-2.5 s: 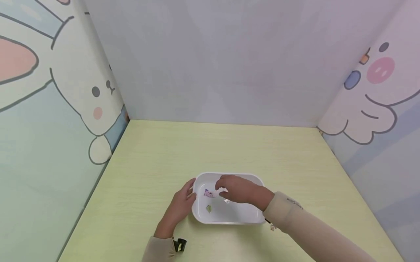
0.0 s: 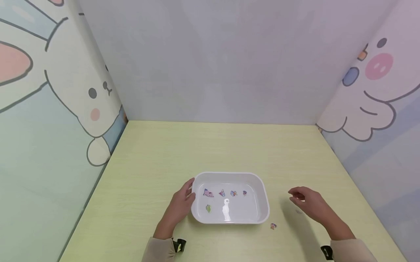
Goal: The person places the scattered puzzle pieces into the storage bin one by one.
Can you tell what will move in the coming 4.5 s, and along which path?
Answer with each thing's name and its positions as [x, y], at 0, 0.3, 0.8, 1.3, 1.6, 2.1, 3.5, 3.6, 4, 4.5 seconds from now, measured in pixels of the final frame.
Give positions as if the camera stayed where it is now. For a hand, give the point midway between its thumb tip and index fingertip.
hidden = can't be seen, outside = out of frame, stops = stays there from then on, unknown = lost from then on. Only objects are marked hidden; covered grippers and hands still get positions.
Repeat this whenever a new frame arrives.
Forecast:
small white and pink puzzle piece: [299, 211] [299, 211] [299, 211] hidden hidden hidden [301, 201] [301, 199] [301, 191] [295, 181]
right hand: [293, 200] [298, 206] [301, 212] [300, 215] [299, 216] [299, 216] [306, 208] [306, 206] [305, 197] [299, 188]

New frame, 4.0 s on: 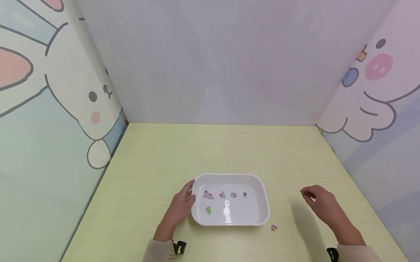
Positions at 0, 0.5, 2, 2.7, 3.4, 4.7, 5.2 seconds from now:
small white and pink puzzle piece: [301, 192] [295, 182] [236, 174] [220, 187] [216, 201] hidden hidden
right hand: [306, 199] [299, 189] [239, 179] [223, 193] [222, 209] [223, 215] [223, 215]

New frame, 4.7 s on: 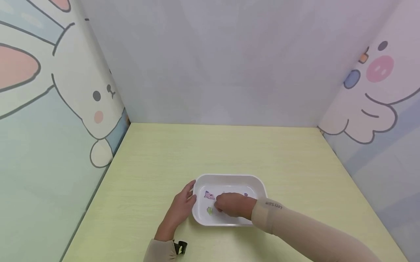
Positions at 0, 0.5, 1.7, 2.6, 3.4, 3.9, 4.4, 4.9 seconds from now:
right hand: [223, 214] [223, 214] [226, 201] [251, 192] [277, 199] [277, 215] [274, 227] [272, 235]

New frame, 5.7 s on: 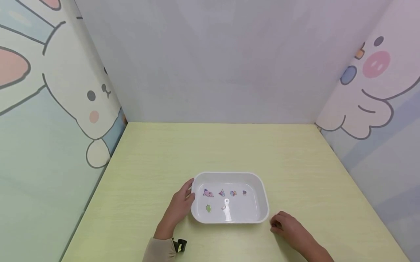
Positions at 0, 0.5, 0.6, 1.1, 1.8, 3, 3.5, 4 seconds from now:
purple and pink puzzle piece: [274, 225] [274, 225] [274, 225] [277, 217] [279, 206] [260, 190] [248, 188] [239, 191]
right hand: [273, 233] [273, 232] [273, 232] [277, 224] [279, 212] [261, 195] [248, 195] [239, 197]

